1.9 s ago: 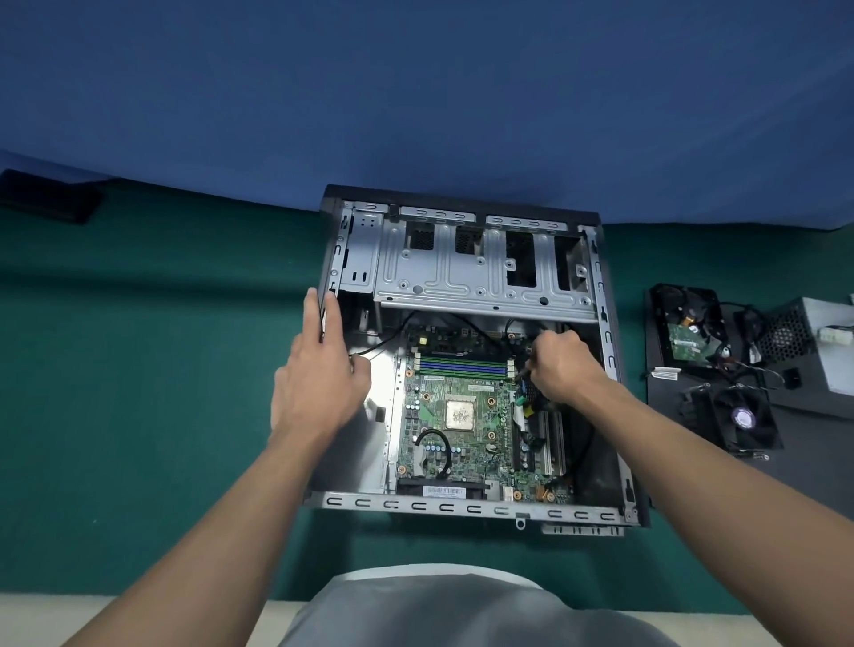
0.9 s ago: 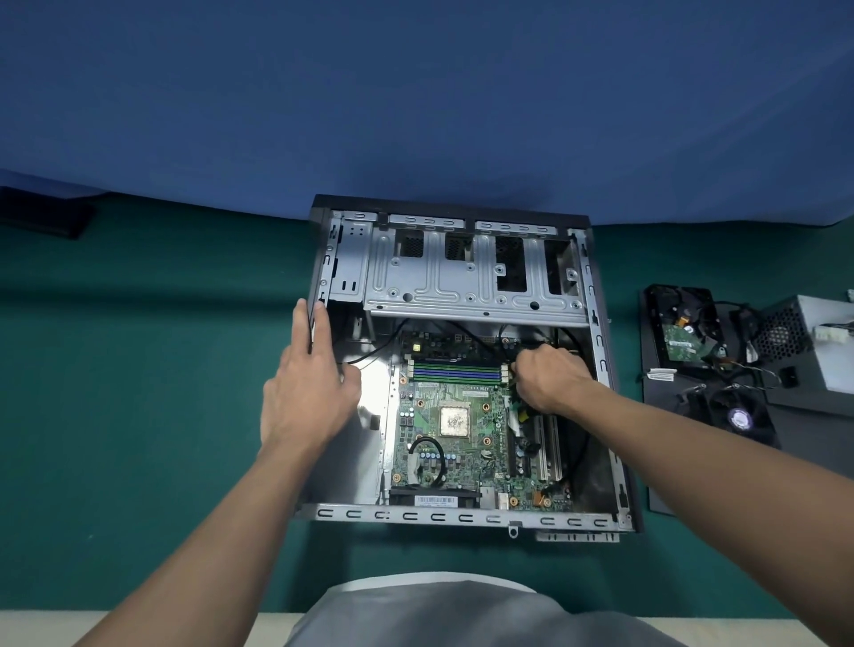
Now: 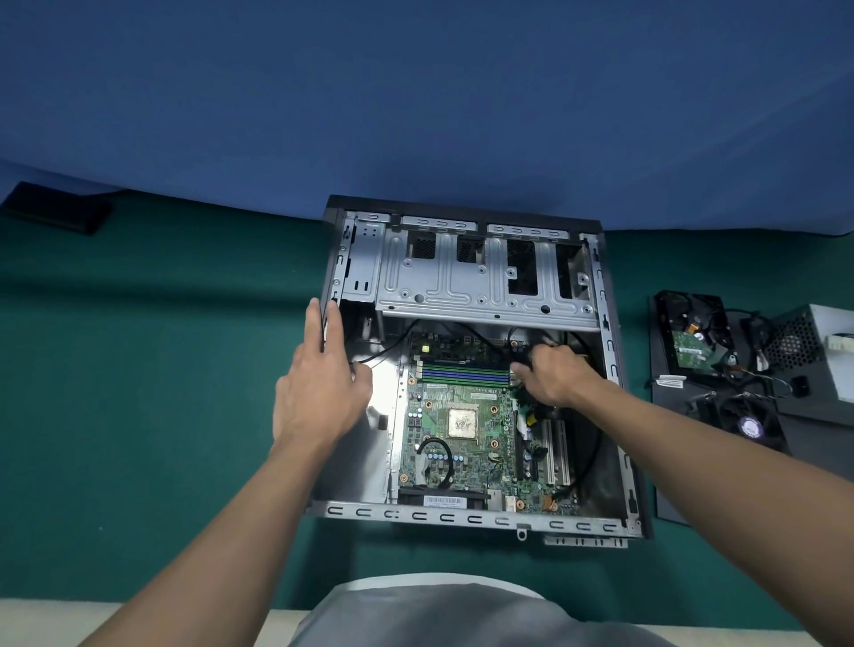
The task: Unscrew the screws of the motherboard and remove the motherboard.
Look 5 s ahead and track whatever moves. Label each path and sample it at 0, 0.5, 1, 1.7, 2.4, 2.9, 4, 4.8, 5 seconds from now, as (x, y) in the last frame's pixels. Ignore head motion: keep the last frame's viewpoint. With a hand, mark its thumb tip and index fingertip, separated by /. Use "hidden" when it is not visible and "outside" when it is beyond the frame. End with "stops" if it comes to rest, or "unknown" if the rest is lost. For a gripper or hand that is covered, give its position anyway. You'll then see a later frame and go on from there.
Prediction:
right hand: (518, 364)/(535, 377) (524, 359)/(539, 380) (536, 370)/(539, 378) (535, 370)/(541, 380) (532, 364)/(544, 382) (541, 376)/(531, 379) (532, 372)/(539, 384) (530, 367)/(543, 386) (537, 382)/(536, 393)

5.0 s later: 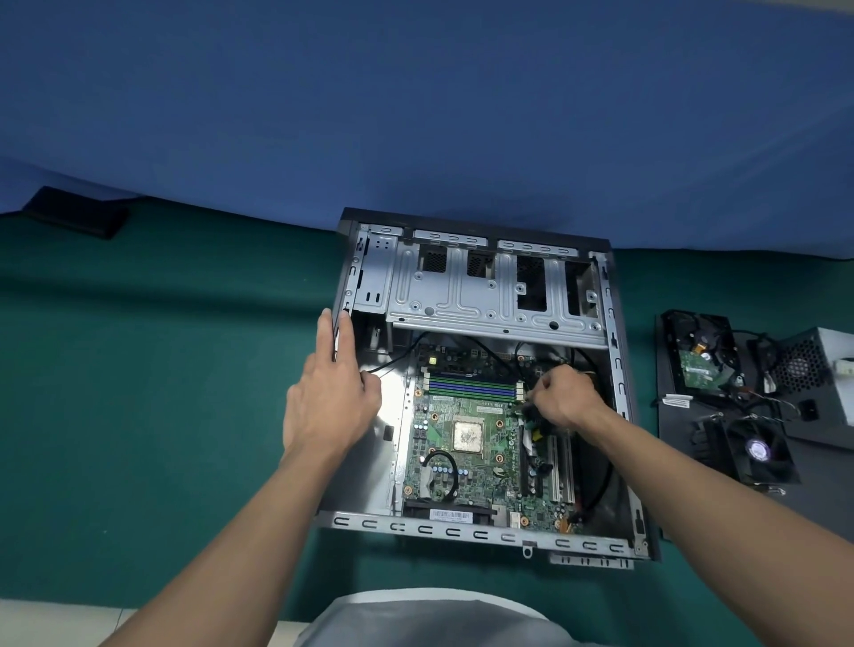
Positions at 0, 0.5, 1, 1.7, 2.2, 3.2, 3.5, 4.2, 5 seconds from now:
small gray screwdriver: (530, 398) (544, 379) (517, 398) (512, 395) (682, 386) (646, 417) (649, 374) (423, 441) (415, 451)
left hand: (365, 369)/(338, 313) (364, 370)/(339, 313) (366, 371)/(341, 314) (366, 369)/(340, 312) (453, 368)/(437, 311) (464, 379)/(454, 315) (424, 391)/(406, 329) (366, 409)/(334, 346) (368, 412)/(333, 349)
right hand: (544, 397)/(542, 408) (534, 383)/(533, 391) (522, 411)/(519, 422) (516, 406)/(514, 418) (652, 376)/(651, 388) (628, 408)/(633, 432) (641, 345)/(630, 363) (410, 451)/(416, 454) (403, 462)/(412, 465)

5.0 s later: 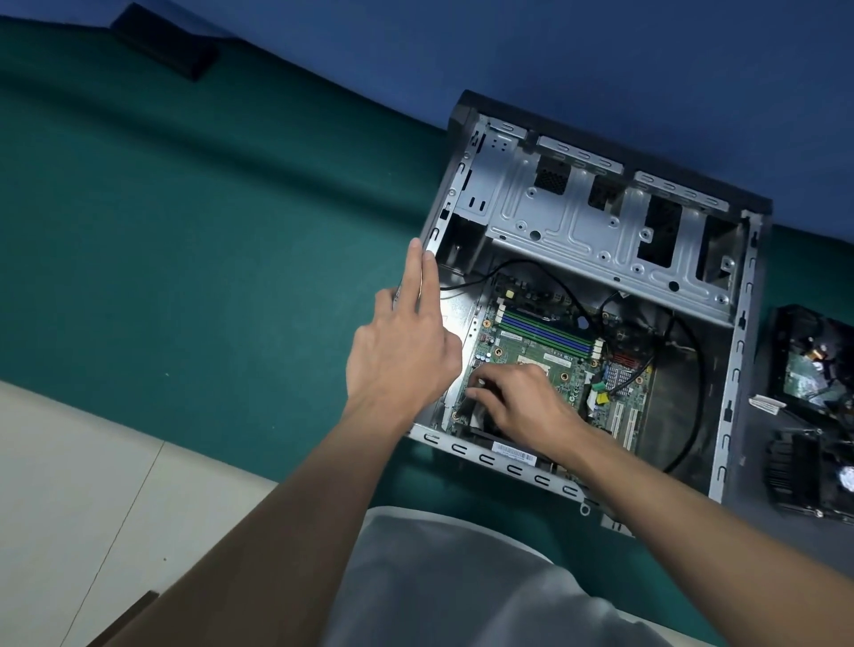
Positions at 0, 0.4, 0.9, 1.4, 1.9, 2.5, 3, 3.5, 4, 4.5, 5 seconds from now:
right hand: (465, 387)/(472, 392) (456, 384)/(485, 397) (460, 390)/(500, 407) (465, 377)/(482, 399) (461, 378)/(490, 402) (462, 378)/(483, 402) (472, 380)/(489, 400) (457, 386)/(487, 401) (468, 386)/(480, 392) (476, 393)/(472, 394) (456, 384)/(480, 390)

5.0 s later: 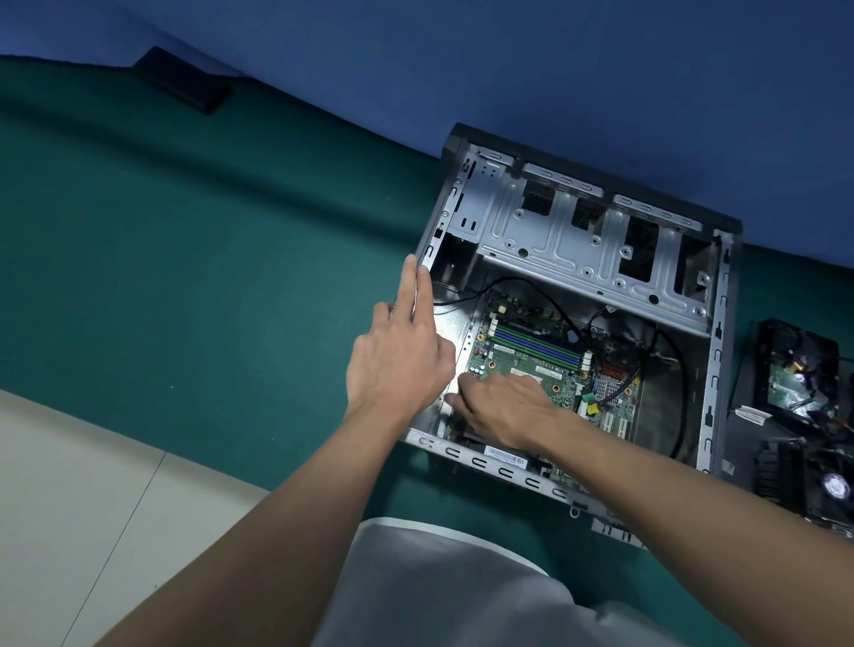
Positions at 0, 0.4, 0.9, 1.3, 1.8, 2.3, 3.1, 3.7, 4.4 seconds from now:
small gray screwdriver: hidden hidden hidden hidden hidden hidden (473, 371) (488, 405) (498, 404)
right hand: (451, 394)/(474, 400) (463, 395)/(472, 399) (459, 402)/(467, 402) (449, 398)/(472, 403) (469, 404)/(464, 398) (480, 392)/(477, 396) (468, 376)/(469, 382) (498, 411)/(483, 415) (482, 413)/(486, 412)

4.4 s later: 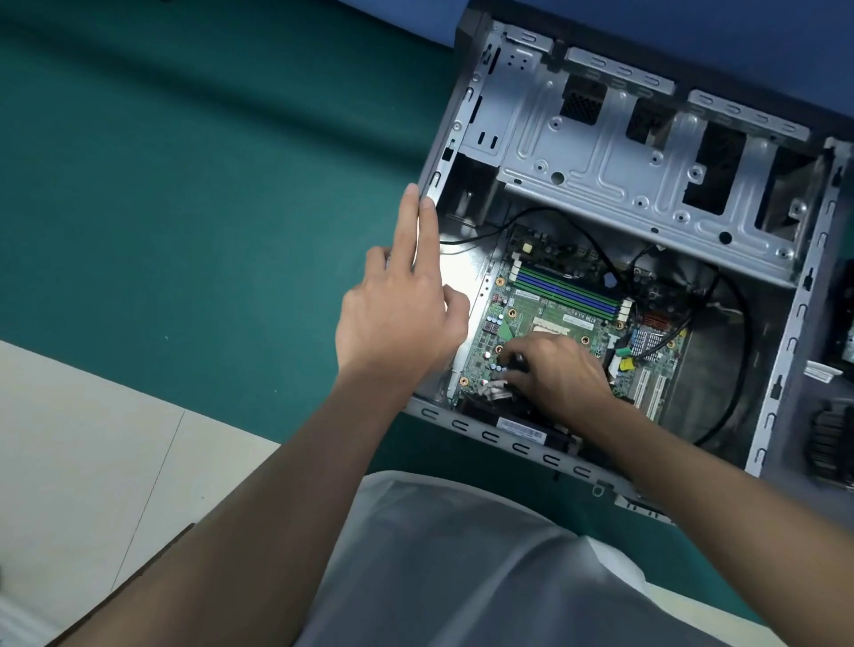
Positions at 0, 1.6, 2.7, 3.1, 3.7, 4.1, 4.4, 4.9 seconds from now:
small gray screwdriver: (516, 360) hidden (773, 414) (712, 403) (818, 414) outside (673, 384) (628, 399)
black cable with orange connector: (734, 402) (734, 402) (734, 402) (734, 402) (724, 423) (667, 368) (654, 365) (647, 373)
left hand: (448, 286)/(421, 198) (453, 287)/(422, 200) (608, 400)/(582, 374) (611, 416)/(590, 383) (643, 420)/(649, 428) (585, 369)/(572, 360) stops
right hand: (498, 369)/(503, 368) (469, 349)/(474, 350) (749, 408)/(742, 406) (711, 402)/(701, 402) (806, 379)/(768, 408) outside (704, 418)/(715, 440) (648, 415)/(668, 432)

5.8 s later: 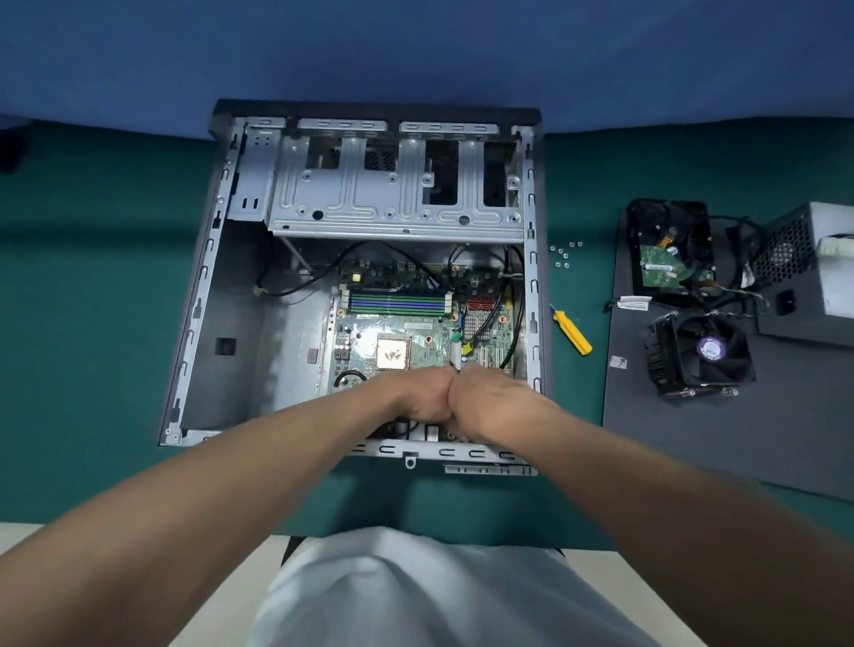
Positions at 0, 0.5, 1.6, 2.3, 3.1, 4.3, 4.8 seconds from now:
black cable with orange connector: (515, 343) (518, 349) (524, 337) (517, 337) (502, 360) (516, 341) (530, 352)
left hand: (465, 420)/(467, 423) (475, 431)/(462, 427) (484, 405)/(466, 409) (459, 401)/(456, 406) (375, 362)/(371, 376) (462, 416)/(471, 408) (484, 400)/(481, 398)
right hand: (473, 424)/(474, 385) (482, 409)/(479, 389) (452, 406)/(480, 413) (470, 400)/(494, 402) (513, 422)/(505, 416) (488, 405)/(495, 396) (474, 393)/(482, 391)

